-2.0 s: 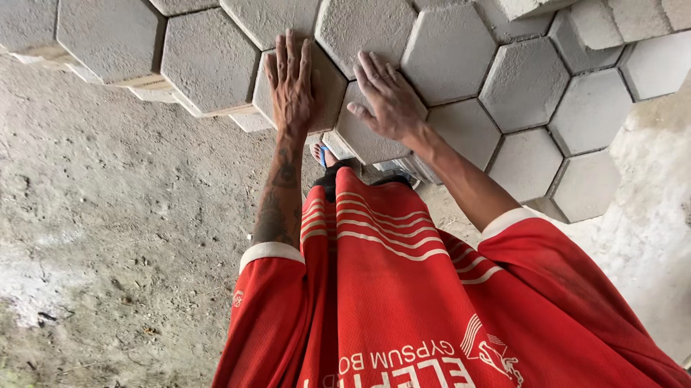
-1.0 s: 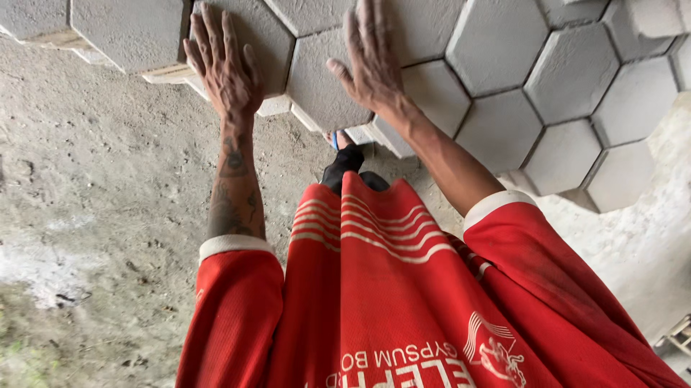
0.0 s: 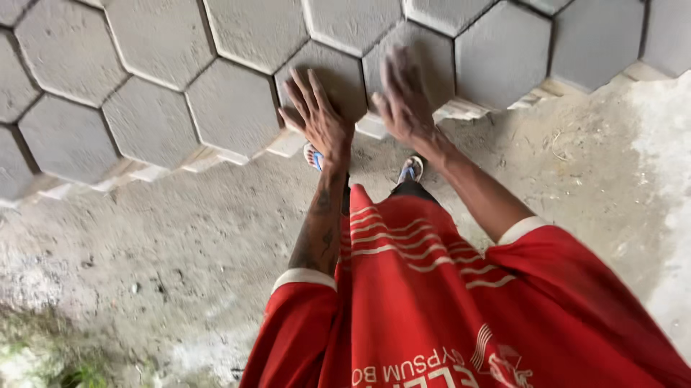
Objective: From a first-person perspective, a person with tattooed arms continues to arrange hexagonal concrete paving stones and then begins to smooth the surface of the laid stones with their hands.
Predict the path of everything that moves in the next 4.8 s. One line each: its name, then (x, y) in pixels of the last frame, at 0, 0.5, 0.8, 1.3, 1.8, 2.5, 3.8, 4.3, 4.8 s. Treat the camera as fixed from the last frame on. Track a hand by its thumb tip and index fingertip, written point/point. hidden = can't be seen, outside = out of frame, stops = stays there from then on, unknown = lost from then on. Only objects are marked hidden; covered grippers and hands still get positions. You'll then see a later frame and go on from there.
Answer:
left hand: (333, 102)/(306, 72) (303, 90)/(296, 67) (263, 53)/(249, 29) (260, 50)/(239, 23) (298, 23)/outside (233, 69)/(211, 46) (242, 80)/(226, 65) (223, 74)/(207, 54) (148, 63)/(119, 32)
right hand: (376, 93)/(386, 55) (379, 96)/(387, 54) (350, 116)/(349, 70) (323, 76)/(312, 28) (362, 6)/outside (282, 25)/outside (312, 86)/(303, 63) (277, 117)/(275, 76) (227, 23)/outside

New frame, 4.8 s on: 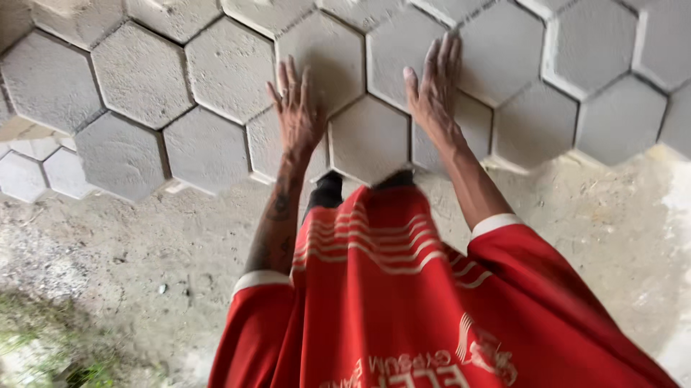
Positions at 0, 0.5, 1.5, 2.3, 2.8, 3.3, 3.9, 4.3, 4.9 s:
left hand: (320, 93)/(306, 65) (295, 84)/(276, 52) (232, 99)/(221, 73) (238, 100)/(226, 76) (235, 101)/(224, 75) (240, 121)/(215, 91) (165, 161)/(146, 109) (163, 133)/(143, 111) (163, 132)/(143, 111)
right hand: (409, 69)/(438, 39) (320, 76)/(329, 36) (284, 84)/(286, 46) (281, 132)/(293, 133) (288, 139)/(295, 145) (267, 123)/(282, 77) (210, 115)/(210, 68) (206, 75)/(205, 34) (187, 121)/(168, 82)

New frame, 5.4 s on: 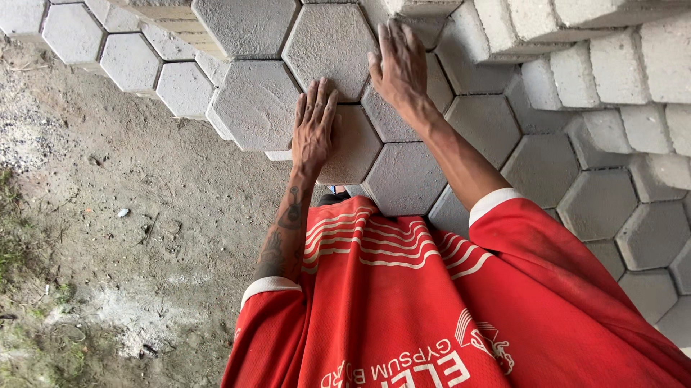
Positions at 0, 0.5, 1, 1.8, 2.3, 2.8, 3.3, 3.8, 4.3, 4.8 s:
left hand: (338, 115)/(336, 91) (337, 114)/(336, 91) (337, 113)/(338, 89) (336, 111)/(337, 87) (336, 110)/(337, 87) (337, 112)/(338, 89) (340, 117)/(341, 94) (338, 205)/(332, 178) (311, 262)/(296, 237) (286, 255)/(284, 246)
right hand: (371, 53)/(383, 23) (385, 45)/(397, 15) (390, 48)/(400, 15) (395, 41)/(396, 28) (409, 53)/(394, 54) (379, 101)/(388, 70) (356, 167)/(369, 127) (371, 220)/(399, 198) (362, 281)/(395, 267) (349, 253)/(375, 237)

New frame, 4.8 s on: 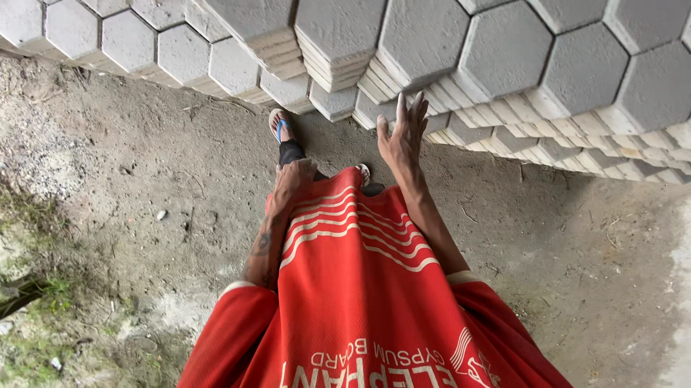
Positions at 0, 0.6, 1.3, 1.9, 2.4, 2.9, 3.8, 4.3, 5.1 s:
left hand: (317, 167)/(313, 162) outside outside outside outside outside outside outside outside
right hand: (379, 117)/(403, 95) (259, 31)/outside outside outside outside outside outside outside (222, 27)/outside

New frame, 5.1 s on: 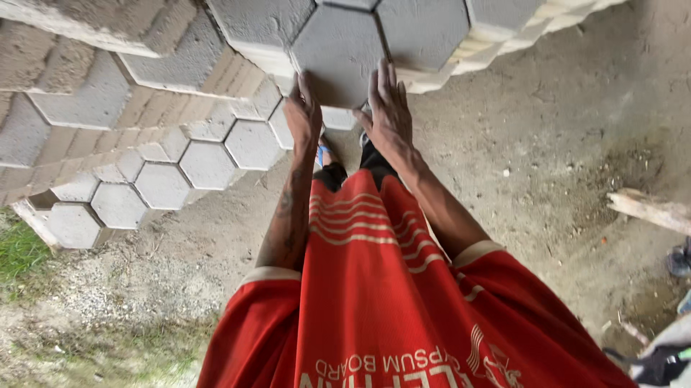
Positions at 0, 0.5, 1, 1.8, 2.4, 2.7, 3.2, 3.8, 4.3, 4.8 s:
left hand: (303, 81)/(293, 73) (312, 74)/(301, 75) (277, 118)/(268, 125) unknown
right hand: (354, 114)/(373, 73) (351, 111)/(366, 73) (367, 123)/(370, 84) outside unknown

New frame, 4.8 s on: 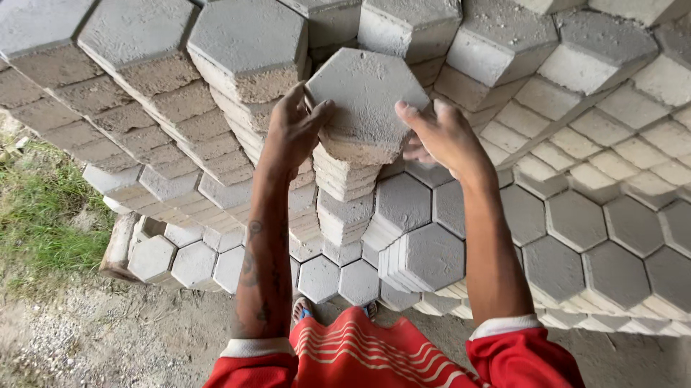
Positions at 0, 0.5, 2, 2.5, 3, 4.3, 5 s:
grey hexagonal concrete paver: (365, 103) (366, 126) (360, 266) (363, 258) (364, 256) (344, 261) (344, 261)
left hand: (344, 102)/(315, 77) (324, 159)/(309, 104) (351, 264)/(345, 252) (347, 259)/(345, 263) (348, 265)/(345, 258) (307, 172)/(312, 156) (319, 140)/(299, 118)
right hand: (396, 100)/(424, 109) (395, 148)/(410, 143) (369, 274)/(377, 279) (369, 270)/(374, 278) (371, 271)/(375, 278) (403, 141)/(409, 142) (399, 144)/(419, 139)

